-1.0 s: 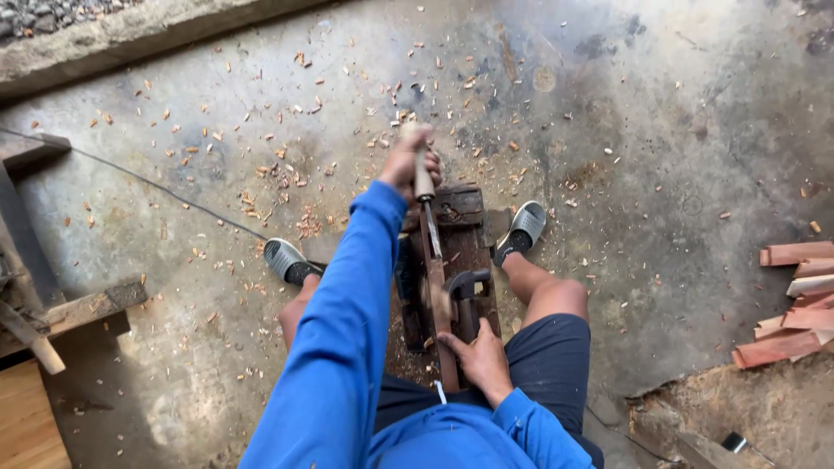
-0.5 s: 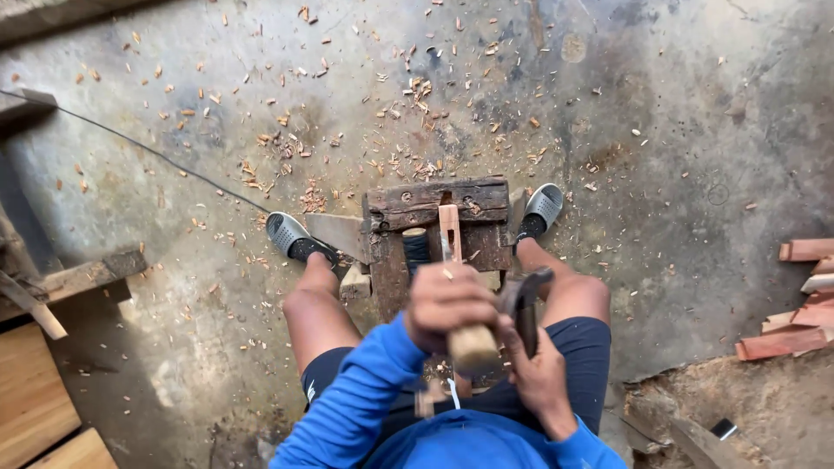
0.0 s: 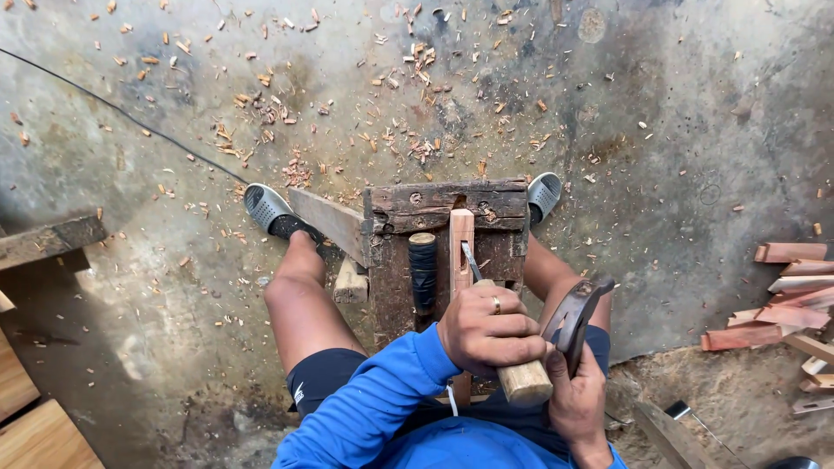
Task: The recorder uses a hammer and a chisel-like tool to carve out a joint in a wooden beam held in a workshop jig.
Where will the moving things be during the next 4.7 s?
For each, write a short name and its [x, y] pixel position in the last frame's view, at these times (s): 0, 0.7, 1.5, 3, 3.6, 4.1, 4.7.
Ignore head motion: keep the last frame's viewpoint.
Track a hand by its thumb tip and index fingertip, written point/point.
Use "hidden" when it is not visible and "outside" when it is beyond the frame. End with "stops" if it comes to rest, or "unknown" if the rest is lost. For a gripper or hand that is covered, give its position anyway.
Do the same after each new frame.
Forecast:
wooden-handled chisel: [502, 328] [500, 318] [480, 293] [479, 143] [493, 133] [497, 259] [463, 179]
dark claw hammer: [571, 341] [635, 460] [579, 357] [651, 295] [784, 45] [611, 221] [481, 355]
left hand: [535, 357]/[544, 346] [528, 344]/[529, 321] [524, 338]/[510, 335] [519, 160]/[493, 132] [522, 155]/[501, 129] [527, 292]/[517, 273] [474, 218]/[504, 200]
right hand: [553, 349]/[550, 340] [564, 432]/[593, 410] [560, 382]/[562, 365] [639, 331]/[621, 302] [665, 66]/[679, 81] [585, 236]/[588, 246] [476, 374]/[498, 364]

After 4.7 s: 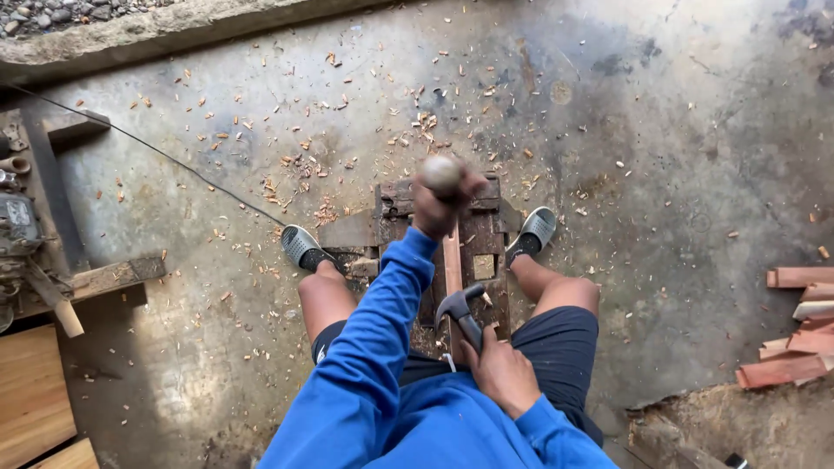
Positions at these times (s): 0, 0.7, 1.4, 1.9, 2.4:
wooden-handled chisel: [443, 189] [440, 208] [452, 197] [463, 174] [490, 130]
dark claw hammer: [469, 326] [470, 312] [501, 247] [532, 263] [661, 283]
left hand: [431, 165]/[455, 162] [475, 199]/[461, 198] [480, 218]/[460, 201] [482, 220]/[465, 171] [278, 319]/[272, 317]
right hand: [465, 340]/[488, 337] [467, 329]/[486, 330] [492, 282]/[519, 272] [523, 290]/[534, 285] [649, 270]/[640, 287]

